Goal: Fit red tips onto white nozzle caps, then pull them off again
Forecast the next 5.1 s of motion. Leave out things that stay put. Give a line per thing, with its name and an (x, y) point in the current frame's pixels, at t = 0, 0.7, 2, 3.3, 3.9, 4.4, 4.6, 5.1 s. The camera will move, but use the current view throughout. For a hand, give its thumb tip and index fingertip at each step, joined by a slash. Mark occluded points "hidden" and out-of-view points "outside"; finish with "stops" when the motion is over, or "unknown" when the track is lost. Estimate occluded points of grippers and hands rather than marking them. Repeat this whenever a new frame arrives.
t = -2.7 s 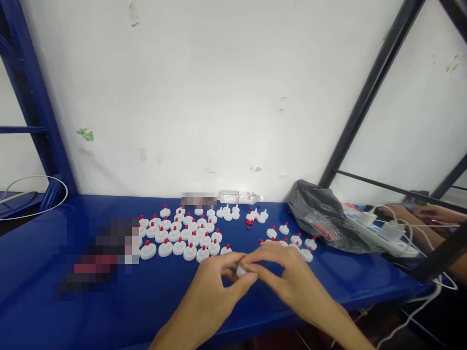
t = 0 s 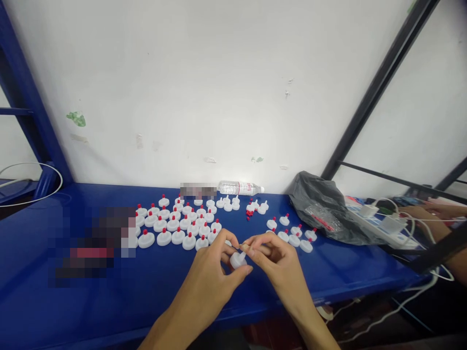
white nozzle cap: (237, 260) (238, 257) (240, 257) (281, 244) stops
small red tip: (244, 251) (244, 250) hidden (285, 237) stops
white nozzle cap: (262, 210) (262, 210) (262, 210) (262, 210) (229, 240) (223, 239) (224, 239) (230, 247)
small red tip: hidden hidden hidden hidden hidden hidden (248, 215) (240, 239)
left hand: (248, 267)/(241, 250) (250, 260)/(241, 242) (254, 257)/(247, 238) (226, 243)/(217, 239) (239, 244)/(231, 234) (231, 241)/(228, 228) (232, 242)/(229, 230) (238, 249)/(238, 235)
right hand: (247, 249)/(253, 253) (242, 253)/(247, 244) (249, 262)/(246, 261) (265, 200)/(268, 200) (243, 212)/(234, 212) (251, 217)/(250, 217) (252, 217)/(249, 219) (245, 239)/(241, 236)

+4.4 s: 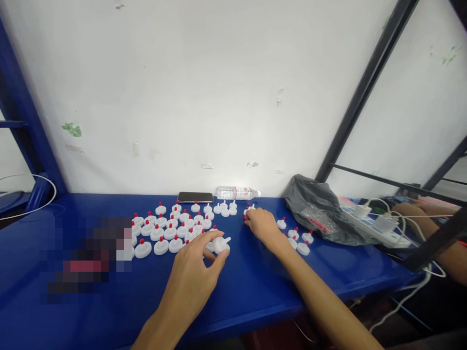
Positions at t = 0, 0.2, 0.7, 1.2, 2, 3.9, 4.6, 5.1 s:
white nozzle cap: (220, 245) (222, 245) (228, 253) (230, 251) (236, 257) (295, 252) stops
small red tip: hidden (246, 220) (238, 245) (241, 249) hidden (299, 245) stops
white nozzle cap: (262, 212) (262, 212) (262, 212) (262, 212) (262, 212) (261, 211) (226, 242) (227, 245)
left hand: (229, 247)/(226, 234) (230, 248)/(226, 236) (236, 255)/(236, 240) (237, 255)/(236, 237) (251, 260)/(247, 246) (249, 271)/(255, 275) (239, 249)/(231, 238) (240, 250)/(233, 240)
right hand: (248, 222)/(248, 222) (250, 221)/(247, 224) (242, 244)/(238, 242) (240, 253)/(237, 250) (243, 264)/(238, 263) (261, 208)/(260, 209) (253, 200)/(254, 202) (253, 211)/(254, 208)

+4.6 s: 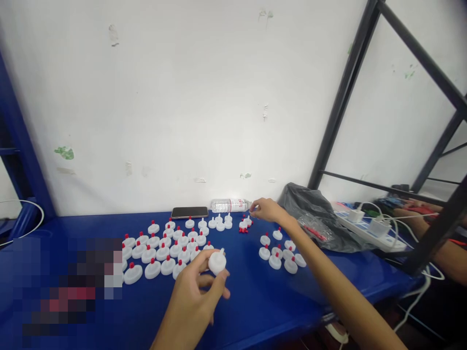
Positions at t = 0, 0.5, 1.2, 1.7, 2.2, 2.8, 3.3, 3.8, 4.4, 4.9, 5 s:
white nozzle cap: (217, 262) (220, 264) (208, 269) (206, 261) (224, 270) (232, 276) (230, 283) (266, 265) (311, 260) stops
small red tip: hidden hidden hidden hidden (254, 238) (244, 278) (257, 265) (268, 254) (313, 254) stops
left hand: (232, 269)/(224, 256) (233, 270)/(227, 258) (217, 282)/(219, 264) (209, 255)/(213, 250) (234, 270)/(228, 261) (245, 280)/(236, 263) (251, 284)/(249, 275) (236, 268)/(239, 267) (231, 273)/(234, 278) (224, 266)/(226, 271) (221, 264)/(223, 269)
right hand: (247, 214)/(249, 215) (249, 224)/(250, 221) (259, 220)/(260, 216) (256, 224)/(257, 220) (256, 239)/(254, 235) (245, 279)/(243, 277) (237, 291)/(229, 280) (270, 263)/(268, 258) (313, 249)/(312, 248) (247, 222)/(247, 221) (243, 221)/(245, 222)

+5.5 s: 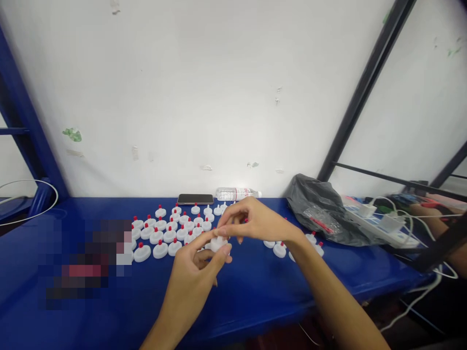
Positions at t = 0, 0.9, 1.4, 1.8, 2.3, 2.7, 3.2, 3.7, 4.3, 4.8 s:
white nozzle cap: (218, 244) (215, 243) (224, 247) (228, 252) (233, 257) (230, 262) (230, 264) (289, 222) (284, 233) hidden
small red tip: hidden (251, 207) (237, 236) (241, 243) (244, 252) (261, 238) (278, 224) (291, 213) (286, 227) hidden
left hand: (231, 242)/(221, 229) (226, 241)/(218, 236) (234, 248)/(230, 238) (240, 255)/(237, 242) (245, 258)/(237, 241) (245, 260)/(246, 251) (248, 266)/(247, 256) (238, 254)/(242, 261) (239, 260)/(245, 267) (237, 259)/(245, 265)
right hand: (221, 228)/(220, 230) (248, 209)/(249, 209) (238, 241)/(235, 241) (243, 246)/(240, 243) (242, 256)/(241, 254) (232, 269)/(232, 267) (234, 271)/(232, 270) (292, 217)/(290, 215) (277, 212)/(275, 211) (253, 202)/(255, 200)

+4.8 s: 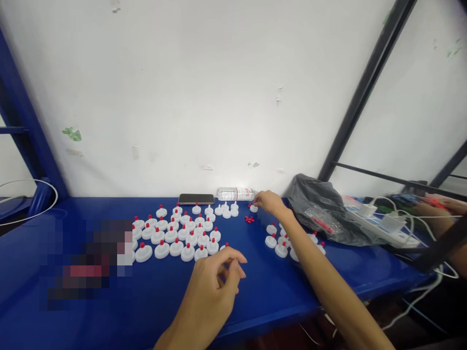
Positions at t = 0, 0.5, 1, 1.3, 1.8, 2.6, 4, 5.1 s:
white nozzle cap: (253, 207) (230, 250) (229, 249) (236, 255) (238, 256) (241, 263) (232, 263) (255, 261)
small red tip: hidden hidden hidden hidden hidden (256, 222) (242, 265) (257, 252)
left hand: (239, 258)/(247, 264) (241, 254)/(233, 231) (239, 250)/(238, 244) (246, 257)/(245, 249) (247, 258)/(246, 251) (249, 268)/(244, 251) (250, 266)/(240, 242) (232, 256)/(235, 249)
right hand: (253, 201)/(255, 199) (235, 240)/(231, 243) (254, 209)/(252, 209) (251, 214)/(252, 216) (256, 218)/(251, 215) (256, 224)/(254, 214) (244, 271)/(241, 267) (257, 255)/(254, 256)

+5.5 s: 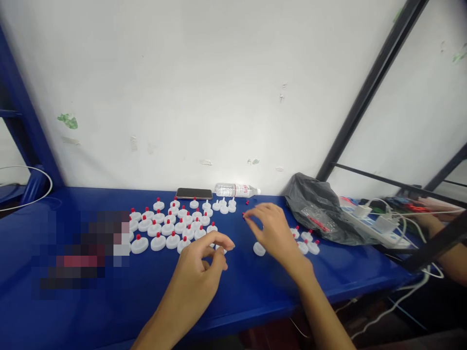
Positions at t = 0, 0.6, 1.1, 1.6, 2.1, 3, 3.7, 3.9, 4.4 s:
white nozzle cap: (232, 208) (229, 213) (206, 225) (198, 225) (205, 226) (199, 225) (202, 235) (204, 233) (258, 204)
small red tip: hidden hidden hidden hidden (243, 195) (207, 222) (241, 206) (247, 203) (260, 198)
left hand: (225, 250)/(231, 247) (223, 237)/(215, 217) (216, 223)/(212, 218) (211, 223)/(204, 216) (219, 223)/(210, 219) (212, 224)/(203, 211) (217, 236)/(209, 229) (221, 233)/(211, 227) (212, 223)/(212, 227)
right hand: (248, 218)/(245, 217) (231, 210)/(231, 212) (244, 207)/(244, 208) (248, 217)/(249, 213) (244, 196)/(240, 194) (205, 230)/(205, 222) (206, 248)/(204, 236) (207, 245)/(205, 236) (261, 203)/(258, 199)

